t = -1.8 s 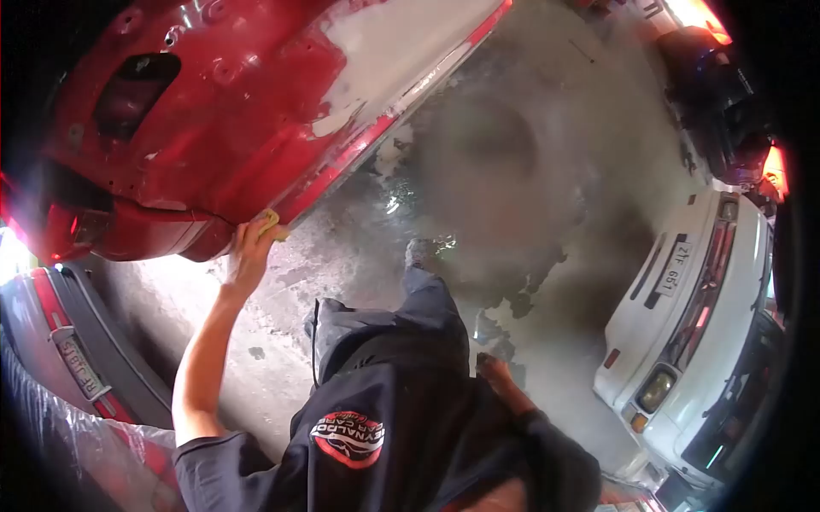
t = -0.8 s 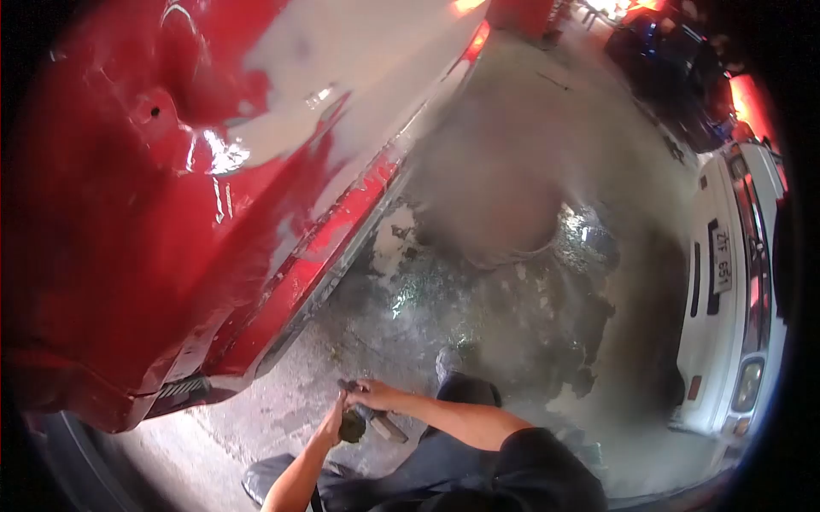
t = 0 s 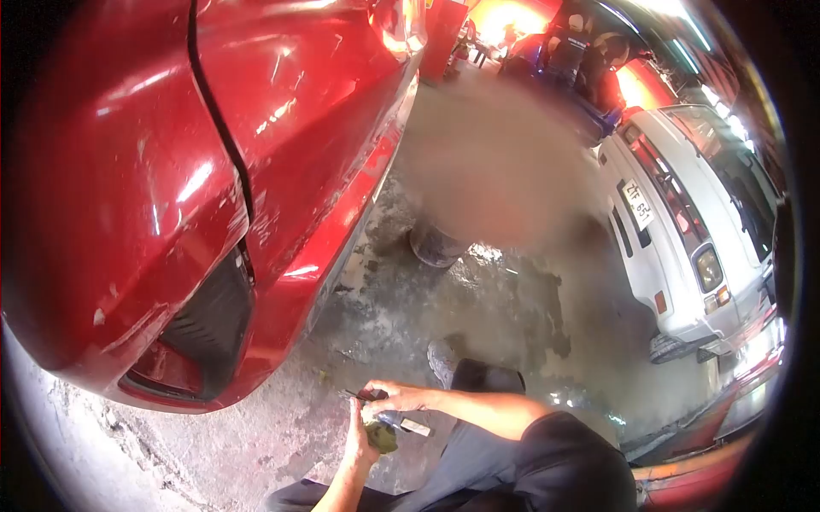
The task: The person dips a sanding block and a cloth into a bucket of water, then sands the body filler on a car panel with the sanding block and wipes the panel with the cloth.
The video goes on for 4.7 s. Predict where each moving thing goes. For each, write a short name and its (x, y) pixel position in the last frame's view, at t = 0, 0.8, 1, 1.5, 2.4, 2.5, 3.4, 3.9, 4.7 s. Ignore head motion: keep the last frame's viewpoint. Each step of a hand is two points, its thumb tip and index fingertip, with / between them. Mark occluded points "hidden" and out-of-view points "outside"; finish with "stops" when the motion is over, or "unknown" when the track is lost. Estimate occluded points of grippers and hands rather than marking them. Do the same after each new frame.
yellow-green cloth: (382, 438) (380, 443) (377, 443) (371, 440) (368, 432) (357, 430) (356, 422) (355, 417) (483, 203)
wooden sanding block with sandpaper: (389, 415) (388, 419) (384, 420) (380, 419) (394, 423) (392, 406) (383, 429) (388, 390) (436, 341)
left hand: (351, 401)/(377, 402) (344, 410)/(372, 406) (343, 409)/(370, 406) (341, 405)/(369, 403) (346, 398)/(365, 399) (364, 410)/(357, 407) (374, 448)/(372, 402) (364, 418)/(348, 390) (486, 200)/(484, 193)
right hand: (367, 410)/(361, 399) (364, 418)/(353, 406) (361, 419)/(350, 406) (356, 418)/(349, 400) (366, 399)/(362, 391) (385, 380)/(378, 383) (371, 383)/(357, 401) (379, 372)/(378, 368) (404, 321)/(399, 309)

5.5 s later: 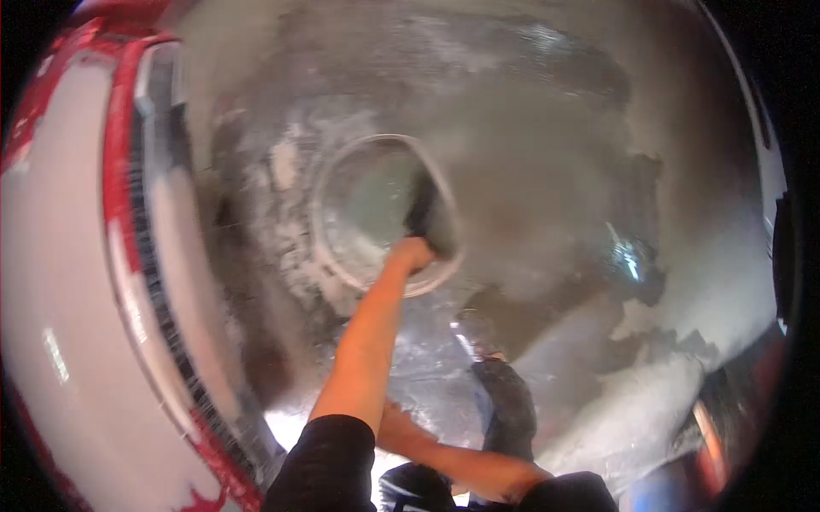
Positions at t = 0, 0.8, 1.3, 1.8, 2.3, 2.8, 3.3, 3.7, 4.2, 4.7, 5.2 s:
yellow-green cloth: hidden (19, 280) (16, 247) (126, 479) (277, 489) (370, 433) (366, 444) (369, 445) (365, 457) (364, 447) (335, 462)
wooden sanding block with sandpaper: hidden (389, 415) (385, 410) (352, 398) (325, 413) (365, 441) (348, 460) (355, 461) (354, 465) (362, 462) (364, 438)
left hand: (435, 254)/(425, 257) (34, 291)/(24, 256) (29, 255)/(27, 222) (151, 493)/(133, 474) (289, 498)/(276, 495) (354, 427)/(367, 416) (339, 435)/(354, 421) (347, 435)/(362, 426) (339, 445)/(355, 434) (340, 440)/(358, 426) (338, 464)/(334, 457)
right hand: (364, 431)/(366, 405) (374, 419)/(377, 391) (371, 411)/(369, 385) (347, 408)/(335, 380) (338, 426)/(311, 406) (353, 446)/(341, 422) (333, 465)/(328, 440) (337, 463)/(337, 438) (338, 468)/(339, 442) (343, 465)/(340, 439) (339, 442)/(348, 414)

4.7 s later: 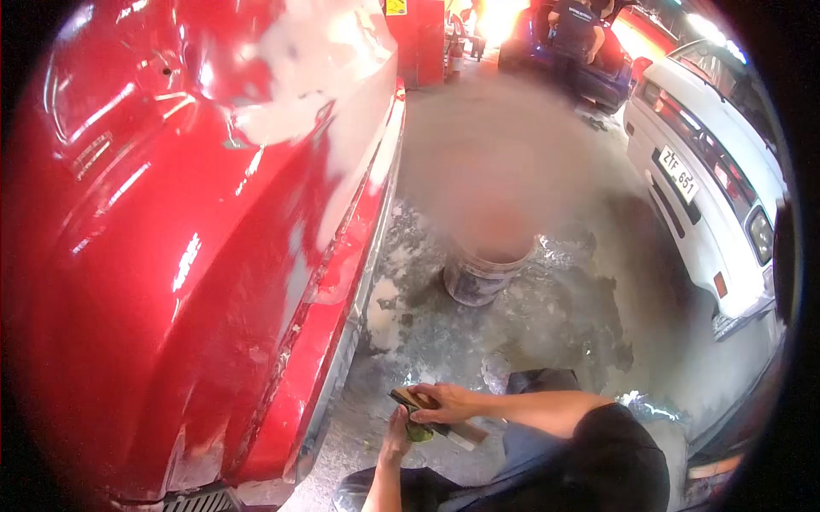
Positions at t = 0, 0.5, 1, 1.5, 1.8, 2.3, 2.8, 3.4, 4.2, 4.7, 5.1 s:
yellow-green cloth: (418, 429) (417, 395) (346, 91) (395, 50) (400, 42) (401, 49) (373, 73) (313, 340) (335, 333) (332, 330) (345, 336)
wooden sanding block with sandpaper: (438, 419) (462, 363) (452, 340) (451, 307) (460, 299) (451, 281) (417, 361) (428, 390) (479, 418) (456, 398) (452, 404)
left hand: (398, 403)/(418, 398) (425, 394)/(422, 383) (362, 134)/(362, 86) (401, 64)/(398, 48) (405, 55)/(402, 42) (401, 64)/(401, 47) (371, 112)/(376, 74) (337, 384)/(326, 336) (369, 357)/(360, 325) (365, 353)/(363, 316) (361, 360)/(364, 328)
right hand: (413, 418)/(409, 391) (445, 347)/(448, 335) (435, 321)/(431, 305) (433, 304)/(426, 284) (443, 296)/(440, 279) (437, 284)/(433, 259) (402, 370)/(392, 335) (418, 405)/(403, 372) (432, 416)/(412, 391) (433, 412)/(412, 389) (436, 422)/(424, 402)

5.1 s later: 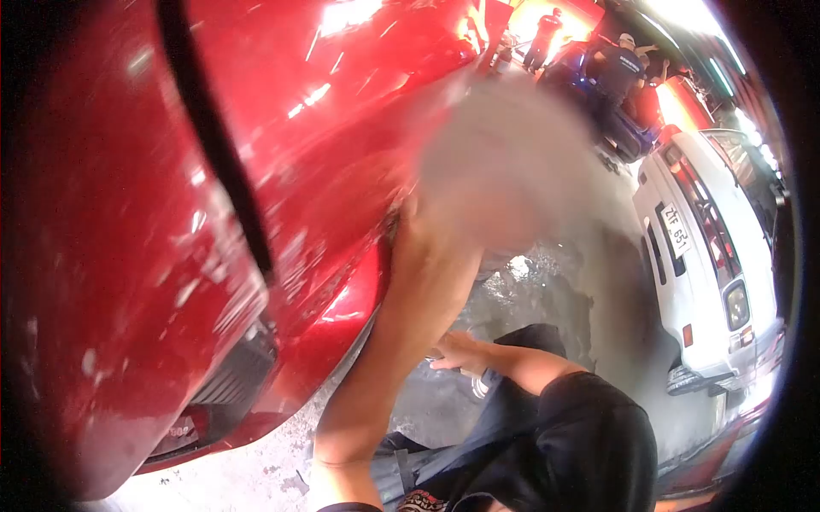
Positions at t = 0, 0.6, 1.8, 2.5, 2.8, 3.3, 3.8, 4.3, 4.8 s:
yellow-green cloth: (459, 203) (475, 213) (487, 206) (460, 200) (565, 85) hidden hidden hidden hidden
wooden sanding block with sandpaper: (455, 348) (446, 356) (455, 347) (469, 318) (524, 226) (519, 42) (508, 35) (502, 36) (499, 35)
left hand: (469, 227)/(477, 201) (468, 230)/(484, 201) (469, 237)/(501, 196) (460, 225)/(471, 192) (572, 101)/(578, 92) unknown
right hand: (433, 366)/(423, 344) (435, 367)/(426, 346) (439, 361)/(424, 337) (451, 322)/(440, 296) (508, 217)/(509, 197) (507, 29)/(508, 29) (496, 25)/(503, 27) (494, 25)/(498, 28) (494, 25)/(494, 29)

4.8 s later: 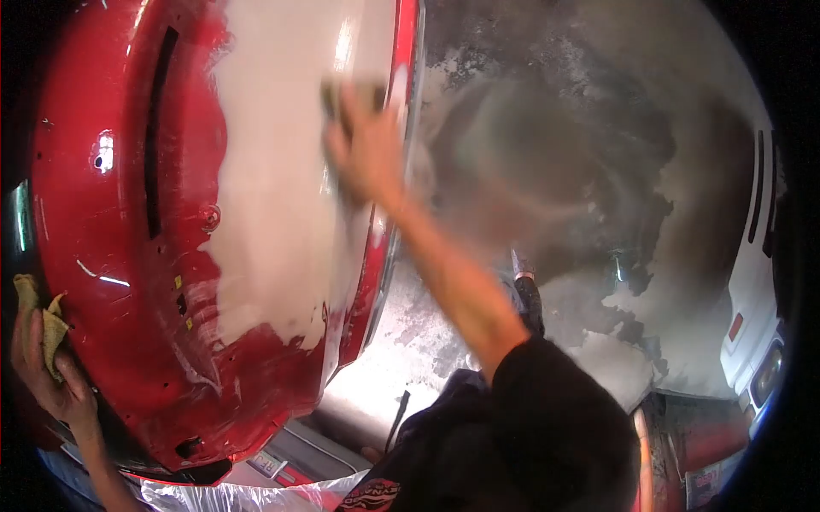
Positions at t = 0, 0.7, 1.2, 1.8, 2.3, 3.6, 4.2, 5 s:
wooden sanding block with sandpaper: (354, 133) (350, 182) (356, 128) (378, 19) (379, 16) (336, 310) (341, 252) (358, 93)
left hand: (48, 348)/(32, 316) (52, 354)/(32, 317) (55, 355)/(36, 320) (55, 357)/(36, 324) (57, 357)/(36, 323) (64, 354)/(38, 311) (59, 349)/(42, 313) (53, 344)/(32, 309)
right hand: (334, 133)/(348, 93) (336, 189)/(340, 139) (340, 135)/(350, 88) (357, 11)/outside (358, 8)/outside (312, 324)/(322, 286) (317, 235)/(337, 191) (333, 93)/(353, 59)

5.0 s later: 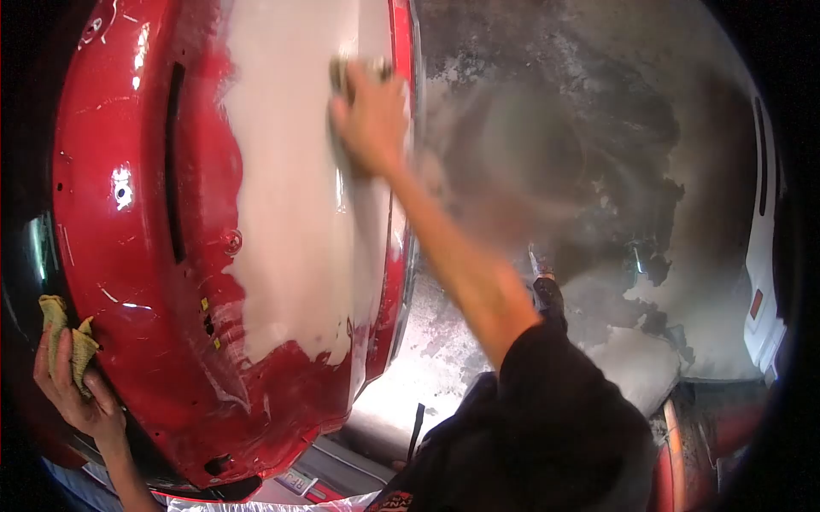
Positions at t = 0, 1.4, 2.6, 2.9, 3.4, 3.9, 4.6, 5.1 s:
yellow-green cloth: (69, 343) (70, 347) hidden hidden (70, 326) (74, 344) (231, 358) (343, 116)
wooden sanding block with sandpaper: (363, 113) (372, 40) (360, 295) (364, 217) (368, 109) (377, 43) (476, 317) (537, 249)
left hand: (81, 364)/(58, 331) (83, 370)/(63, 338) (89, 368)/(67, 334) (95, 367)/(74, 334) (81, 357)/(64, 330) (85, 368)/(63, 334) (244, 358)/(235, 339) (361, 116)/(363, 82)
right hand: (339, 115)/(354, 80) (352, 41)/(364, 13) (342, 299)/(349, 263) (340, 211)/(357, 167) (344, 91)/(364, 57) (352, 30)/(367, 4) (457, 309)/(470, 277) (519, 242)/(532, 213)

